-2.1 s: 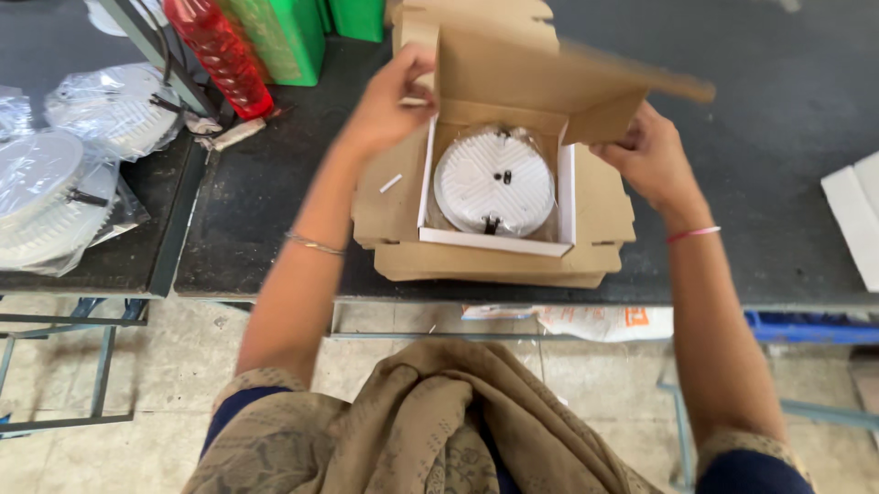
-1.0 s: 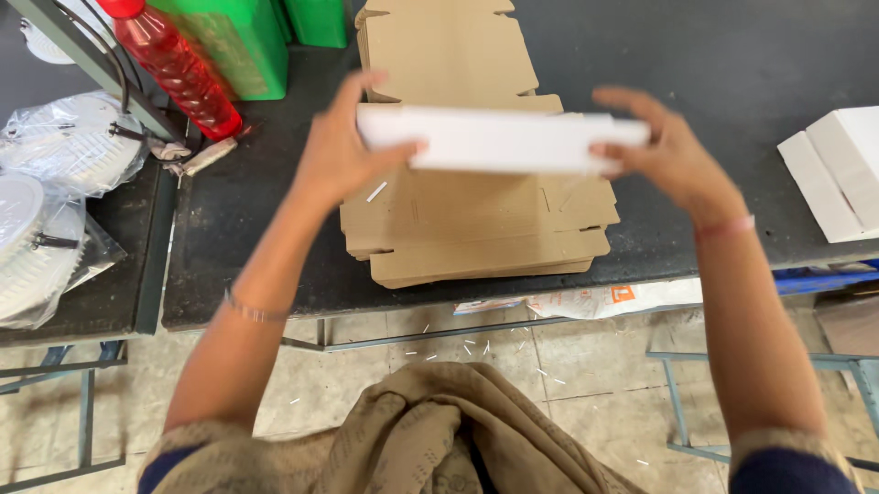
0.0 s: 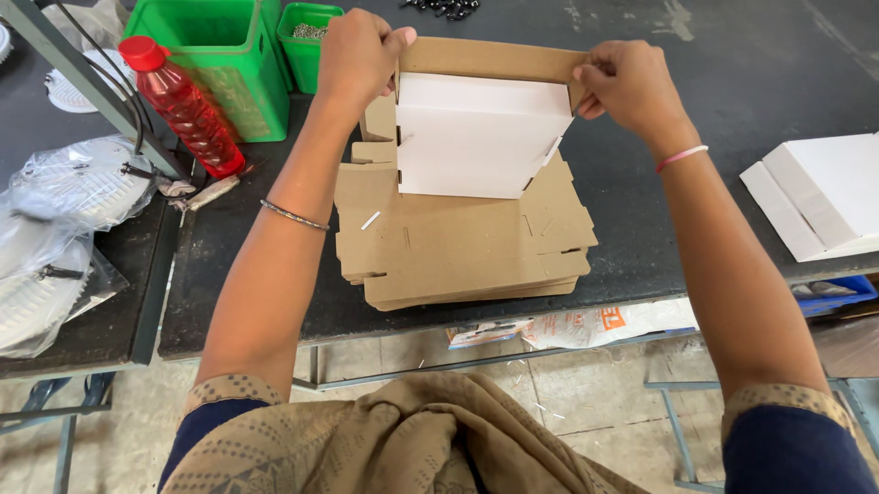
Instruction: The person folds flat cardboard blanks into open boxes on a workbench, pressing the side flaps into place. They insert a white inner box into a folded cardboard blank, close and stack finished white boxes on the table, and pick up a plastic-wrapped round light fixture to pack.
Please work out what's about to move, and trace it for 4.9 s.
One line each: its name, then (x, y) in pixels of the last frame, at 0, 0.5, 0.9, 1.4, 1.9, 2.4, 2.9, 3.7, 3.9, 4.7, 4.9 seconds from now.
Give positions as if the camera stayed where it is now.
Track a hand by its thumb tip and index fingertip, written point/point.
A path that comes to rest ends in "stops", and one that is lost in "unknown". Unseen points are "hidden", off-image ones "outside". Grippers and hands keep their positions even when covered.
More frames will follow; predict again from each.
white cardboard mailer box: (481, 123) (471, 118) (473, 111) (443, 122) (456, 132) outside outside outside outside (867, 165) (850, 164)
left hand: (413, 33)/(392, 66) (415, 53)/(407, 52) (420, 104)/(408, 93) (434, 113)/(403, 82) (436, 144)/(419, 93) (706, 187)/(734, 140) (830, 249)/(860, 233) (825, 250)/(873, 227) (846, 255)/outside (400, 242)/(389, 223) (463, 308)/(459, 302)
right hand: (581, 67)/(582, 73) (584, 84)/(586, 65) (563, 123)/(572, 106) (481, 255)/(485, 249) (411, 187)/(412, 182) (580, 391)/(566, 373) (719, 447)/(706, 427) (707, 431)/(692, 413) (681, 423)/(667, 407) (541, 207)/(537, 197) (528, 280)/(532, 271)

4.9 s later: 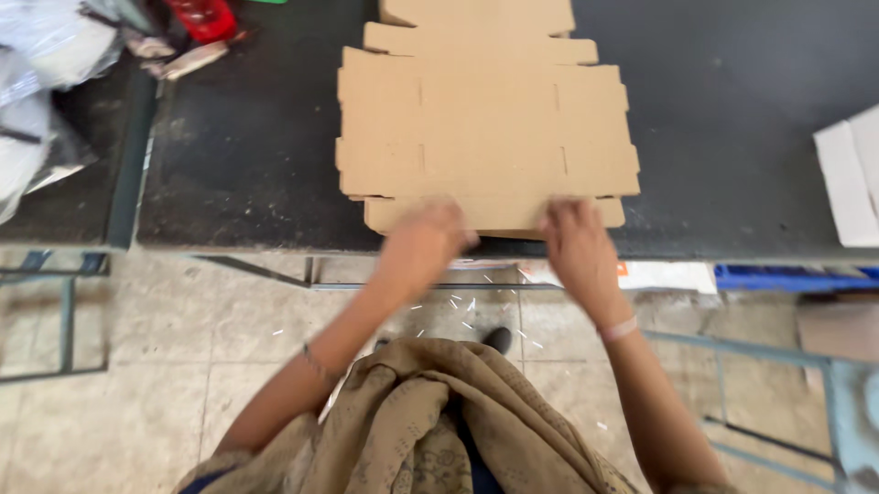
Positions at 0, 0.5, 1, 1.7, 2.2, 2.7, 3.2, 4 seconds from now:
left hand: (468, 244)/(464, 237) (367, 164)/(327, 147) (348, 155)/(326, 134) (464, 199)/(457, 153) (404, 52)/(387, 66) (425, 82)/(425, 44) (456, 54)/(447, 56) (374, 241)/(370, 224)
right hand: (546, 225)/(552, 215) (623, 162)/(640, 157) (668, 155)/(655, 136) (513, 183)/(539, 145) (573, 68)/(563, 72) (533, 86)/(554, 52) (506, 53)/(516, 61) (639, 235)/(614, 228)

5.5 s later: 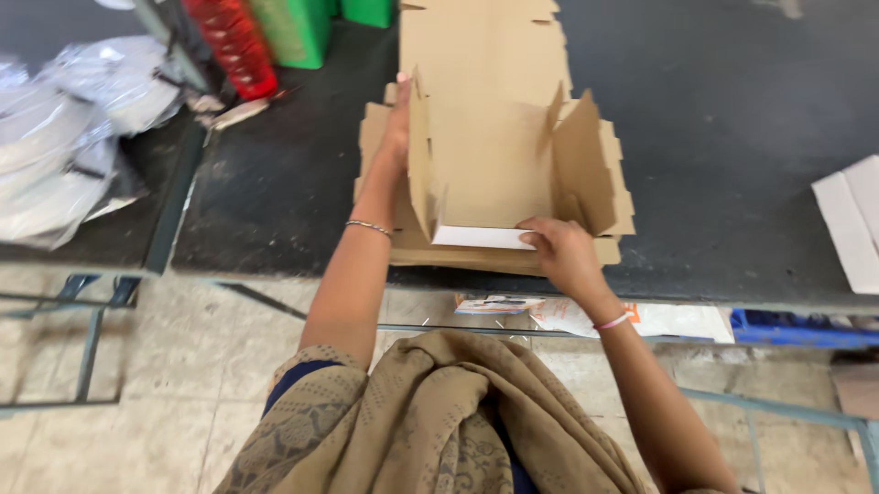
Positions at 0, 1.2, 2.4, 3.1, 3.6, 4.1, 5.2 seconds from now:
brown and white foldable cardboard box: (501, 165) (507, 176) (519, 177) (551, 164) (496, 159) (486, 165) (481, 162)
left hand: (404, 65)/(438, 80) (429, 122)/(430, 121) (441, 148)/(418, 121) (513, 224)/(492, 208) (445, 161)/(447, 131) (474, 225)/(479, 224) (484, 215)/(487, 191)
right hand: (527, 236)/(522, 230) (529, 239)/(520, 233) (456, 252)/(467, 231) (533, 244)/(539, 236) (591, 209)/(563, 174) (570, 229)/(566, 206) (560, 197)/(527, 167)

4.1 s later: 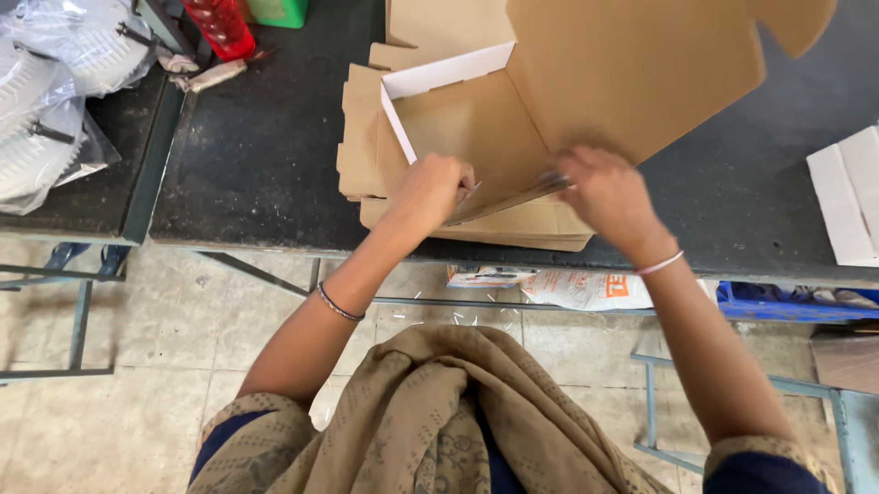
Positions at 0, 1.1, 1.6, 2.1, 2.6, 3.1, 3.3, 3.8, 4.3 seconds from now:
brown and white foldable cardboard box: (474, 130) (470, 128) (471, 130) (460, 126) (466, 114) (454, 116) stops
plastic-wrapped round light fixture: (25, 85) (25, 85) (25, 85) (25, 85) (25, 85) (1, 90) (24, 94) (154, 108) (485, 100)
left hand: (462, 194)/(468, 193) (473, 183)/(477, 159) (510, 194)/(482, 196) (532, 179)/(520, 170) (132, 99)/(10, 57) (94, 114)/(68, 84) (118, 138)/(91, 110) (5, 155)/outside (111, 88)/(45, 45)
right hand: (559, 198)/(556, 173) (551, 166)/(518, 134) (513, 199)/(514, 175) (530, 167)/(526, 150) (499, 93)/(488, 81) (241, 137)/(236, 131) (169, 103)/(183, 124) (187, 85)/(200, 85) (552, 92)/(559, 73)

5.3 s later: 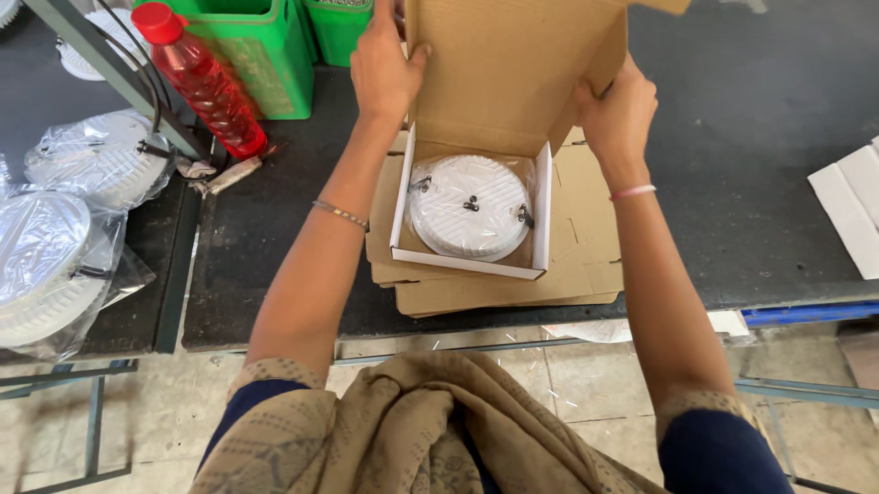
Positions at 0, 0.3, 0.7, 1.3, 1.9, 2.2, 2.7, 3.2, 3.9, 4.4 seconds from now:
brown and white foldable cardboard box: (475, 192) (473, 194) (472, 207) (506, 140) (507, 114) (508, 112) (506, 115) (497, 111) (498, 113) (494, 118)
left hand: (425, 49)/(400, 1) (384, 153)/(408, 126) (393, 267)/(407, 203) (419, 122)/(390, 52) (436, 4)/(418, 11) outside/(423, 9) outside/(432, 2) (434, 29)/(421, 26) (448, 82)/(425, 34) (449, 97)/(419, 59)
right hand: (581, 79)/(594, 59) (579, 196)/(562, 159) (532, 298)/(540, 225) (607, 141)/(630, 92) (647, 60)/(650, 58) (635, 63)/(639, 45) (628, 77)/(639, 54) (612, 92)/(621, 69) (582, 139)/(595, 148) (407, 116)/(416, 120)

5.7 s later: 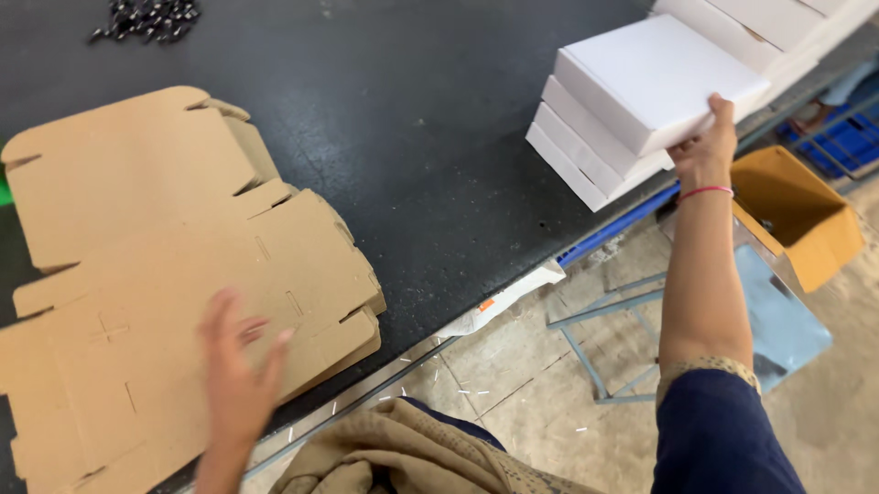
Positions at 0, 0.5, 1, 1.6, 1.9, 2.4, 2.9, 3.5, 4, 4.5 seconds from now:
flat brown cardboard blank: (185, 336) (185, 336) (185, 336) (167, 341) (175, 338) (194, 326) stops
left hand: (287, 335)/(238, 292) (176, 413)/(121, 397) (65, 473)/outside (102, 446)/(43, 440) (106, 443)/(46, 435) (93, 451)/(41, 445) outside/(30, 493) (98, 487)/(82, 475) outside/(102, 478) (115, 471)/(114, 443)
right hand: (714, 94)/(703, 106) (716, 90)/(709, 106) (510, 191)/(516, 180) (178, 378)/(201, 349) (152, 359)/(138, 316) (148, 336)/(120, 314) (175, 333)/(148, 309) (220, 420)/(190, 437) (187, 443)/(149, 395) (132, 467)/(114, 433)

